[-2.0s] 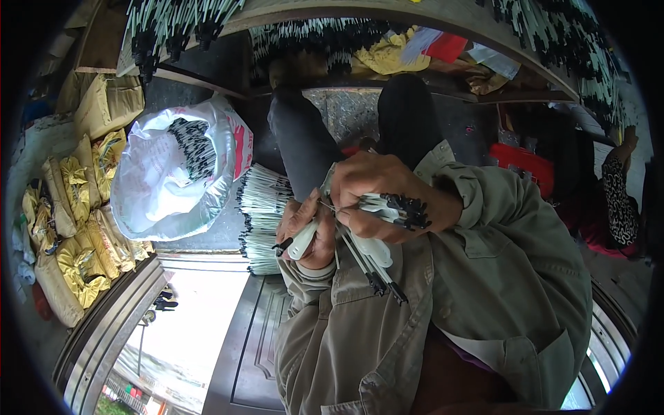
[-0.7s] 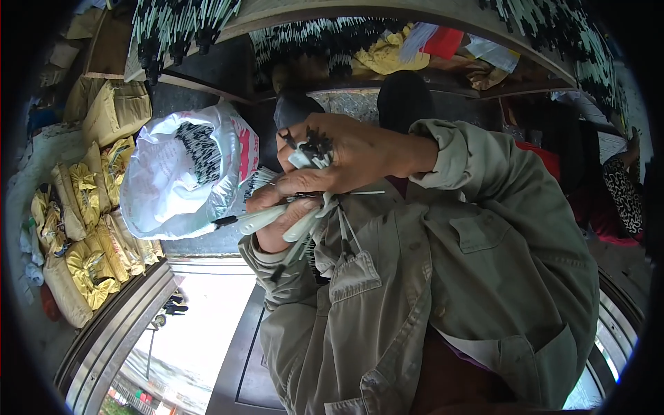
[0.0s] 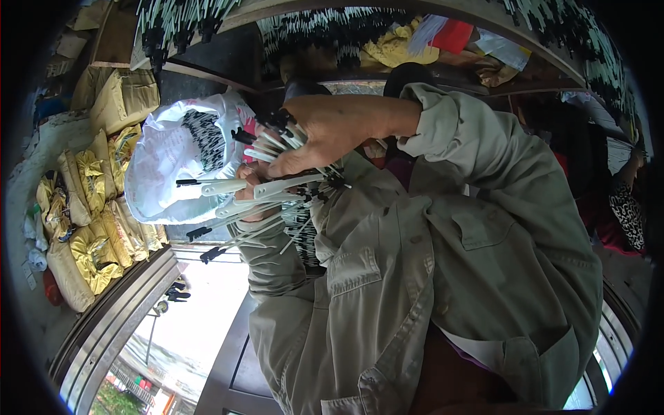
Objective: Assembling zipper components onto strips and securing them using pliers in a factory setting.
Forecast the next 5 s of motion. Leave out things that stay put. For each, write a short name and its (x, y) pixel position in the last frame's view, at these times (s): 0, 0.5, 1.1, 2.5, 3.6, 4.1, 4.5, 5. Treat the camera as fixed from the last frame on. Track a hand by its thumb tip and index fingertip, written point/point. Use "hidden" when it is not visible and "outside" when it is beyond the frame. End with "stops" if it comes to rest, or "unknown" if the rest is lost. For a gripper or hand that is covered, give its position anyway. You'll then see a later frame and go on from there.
wired bundle of white ribs with black tips: (282, 187) (277, 197) (312, 195) (323, 169) (314, 179) (305, 179) (315, 162) (324, 172)
left hand: (235, 181)/(254, 168) (263, 198)/(270, 180) (271, 215)/(298, 189) (301, 137)/(310, 150) (318, 181)/(302, 160) (302, 184)/(299, 168) (305, 176)/(304, 154) (320, 175)/(316, 158)
right hand: (285, 178)/(299, 157) (298, 191)/(275, 157) (359, 213)/(288, 165) (331, 171)/(319, 140) (327, 173)/(313, 132) outside outside outside

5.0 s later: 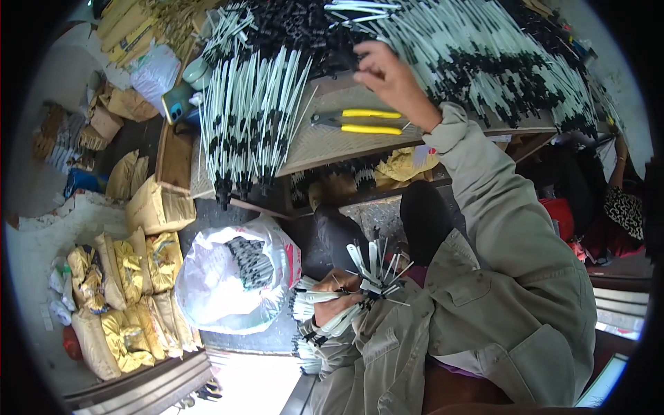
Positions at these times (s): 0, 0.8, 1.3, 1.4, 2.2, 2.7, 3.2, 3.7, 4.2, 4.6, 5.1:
wired bundle of white ribs with black tips: (365, 290) (375, 295) (386, 291) (388, 288) (385, 288) (382, 294) (379, 297) (377, 298) (385, 303) stops
black plastic hub: (345, 59) (367, 254) (385, 284) (385, 282) (379, 281) (376, 289) (373, 292) (372, 294) (385, 297) stops
left hand: (362, 293)/(358, 281) (379, 303)/(377, 286) (389, 295)/(382, 282) (391, 295)/(383, 279) (390, 291)/(372, 285) (385, 300)/(368, 294) (376, 304)/(362, 288) (380, 309)/(364, 290) (379, 310)/(369, 294) (383, 308)/(370, 287) (373, 305)/(366, 299)
right hand: (367, 77)/(369, 54) (379, 274)/(352, 254) (404, 290)/(374, 257) (404, 289)/(376, 258) (389, 274)/(379, 276) (386, 281)/(374, 282) (386, 301)/(357, 265) (386, 295)/(371, 276) (401, 305)/(382, 288) stops

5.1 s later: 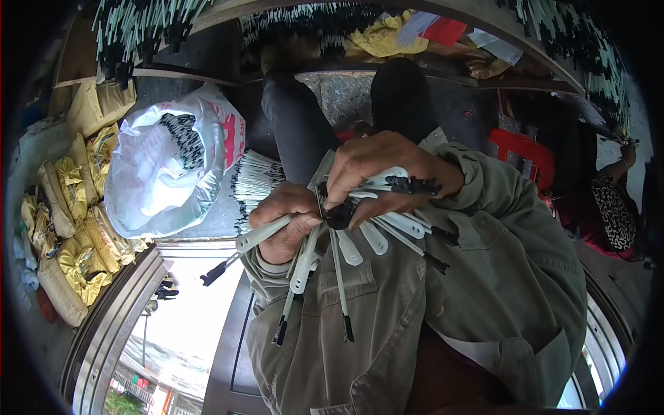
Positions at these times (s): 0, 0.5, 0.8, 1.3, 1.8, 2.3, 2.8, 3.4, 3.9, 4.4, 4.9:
wired bundle of white ribs with black tips: (340, 221) (323, 221) (292, 152) (305, 187) (305, 216) (316, 221) (315, 210) (318, 147) (298, 198) (312, 202) (304, 201)
black plastic hub: (338, 215) (319, 216) (284, 131) (306, 187) (298, 216) (305, 220) (308, 213) (314, 152) (290, 197) (304, 202) (297, 203)
yellow-handled pliers: hidden hidden hidden hidden hidden hidden hidden outside (351, 153) (374, 155) (364, 148)
left hand: (320, 219)/(311, 208) (303, 206)/(304, 191) (183, 275)/(154, 218) (303, 204)/(285, 169) (322, 226)/(307, 197) (338, 230)/(312, 192) (339, 214)/(313, 186) (333, 150)/(317, 139) (319, 186)/(311, 167) (327, 194)/(318, 173) (313, 203)/(309, 176)
right hand: (358, 233)/(335, 201) (339, 231)/(315, 203) (294, 151)/(298, 118) (314, 208)/(322, 176) (363, 217)/(328, 194) (335, 217)/(334, 206) (327, 206)/(335, 192) outside (382, 146)/(374, 129) (368, 125)/(345, 124) (359, 128)/(344, 119)

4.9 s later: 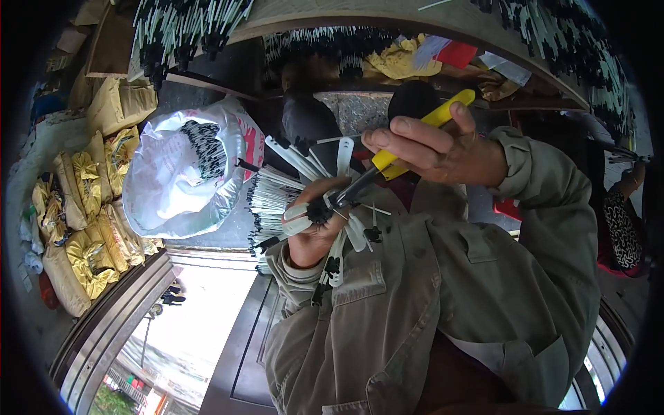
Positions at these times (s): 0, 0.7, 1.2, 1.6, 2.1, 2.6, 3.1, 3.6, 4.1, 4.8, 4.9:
wired bundle of white ribs with black tips: (326, 211) (328, 221) (334, 229) (336, 227) (348, 226) (348, 215) (344, 216) (342, 213) (347, 210) (352, 221) (351, 222)
black plastic hub: (319, 212) (322, 217) (324, 226) (331, 225) (340, 223) (340, 218) (338, 217) (336, 212) (341, 207) (343, 222) (342, 223)
yellow-handled pliers: (386, 161) (376, 182) (383, 202) (393, 209) (393, 203) (390, 180) (386, 181) (384, 180) (383, 172) (408, 182) (406, 183)
left hand: (334, 212)/(331, 187) (349, 207)/(335, 187) (367, 240)/(343, 195) (372, 252)/(354, 201) (385, 244)/(367, 196) (386, 227)/(350, 187) (379, 221)/(347, 186) (376, 215)/(345, 183) (376, 205)/(347, 184) (380, 248)/(360, 206) (379, 244)/(358, 206)
right hand: (380, 144)/(368, 136) (400, 166)/(396, 152) (437, 220)/(409, 191) (448, 225)/(408, 193) (442, 210)/(406, 180) (426, 176)/(405, 164) (412, 180)/(391, 168) (404, 188)/(387, 174) (402, 177)/(399, 166) (443, 202)/(437, 173) (438, 202)/(433, 174)

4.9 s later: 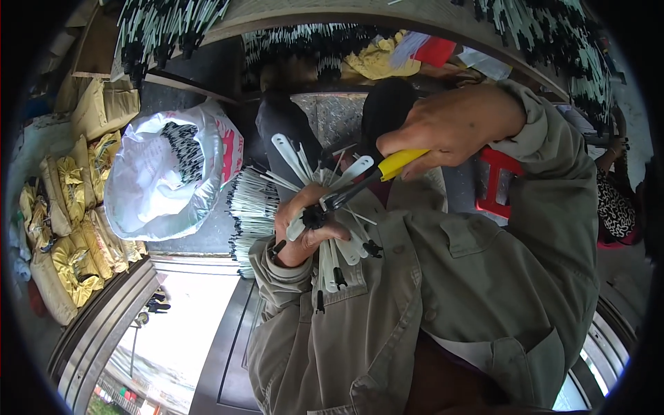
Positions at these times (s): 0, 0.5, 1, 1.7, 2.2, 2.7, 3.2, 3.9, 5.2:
wired bundle of white ribs with black tips: (322, 215) (261, 177) hidden outside hidden hidden hidden hidden hidden
black plastic hub: (313, 216) (266, 180) hidden hidden hidden hidden hidden hidden hidden
yellow-handled pliers: (378, 174) (330, 156) outside outside outside stops
loose bunch of white ribs with black tips: hidden hidden hidden hidden hidden hidden hidden (626, 150) (420, 86)
left hand: (351, 236)/(329, 199) (273, 189)/(260, 161) unknown
right hand: (408, 188)/(401, 161) (359, 174)/(360, 146) (396, 3)/outside (419, 13)/outside unknown

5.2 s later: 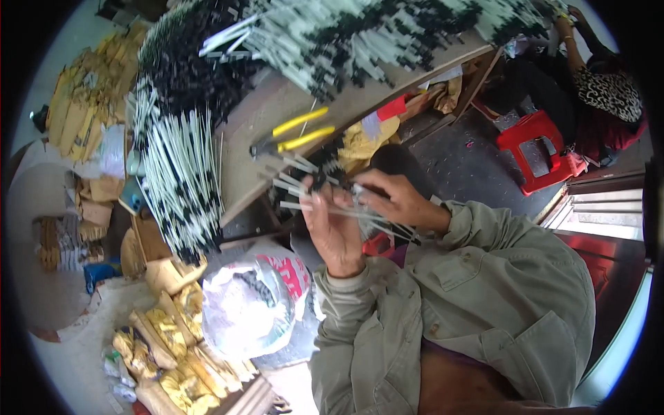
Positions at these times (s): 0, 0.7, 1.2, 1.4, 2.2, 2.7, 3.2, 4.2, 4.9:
loose bunch of white ribs with black tips: (342, 199) (335, 204) (370, 209) (375, 211) (377, 200) (341, 145) (304, 176) (328, 186) (293, 191)
white rib with black tip: hidden hidden hidden hidden outside (386, 96) (312, 156) hidden hidden
white rib with black tip: hidden hidden hidden hidden hidden hidden hidden outside (299, 175)
left hand: (309, 203)/(305, 183) (321, 201)/(317, 182) (363, 198)/(374, 189) (368, 196)/(380, 191) (359, 178)/(376, 168) (308, 127)/(319, 105) (256, 158)/(262, 148) (302, 164)/(315, 144) (254, 174)/(254, 164)
right hand: (362, 206)/(355, 187) outside outside outside outside (392, 103)/(405, 93) outside outside outside

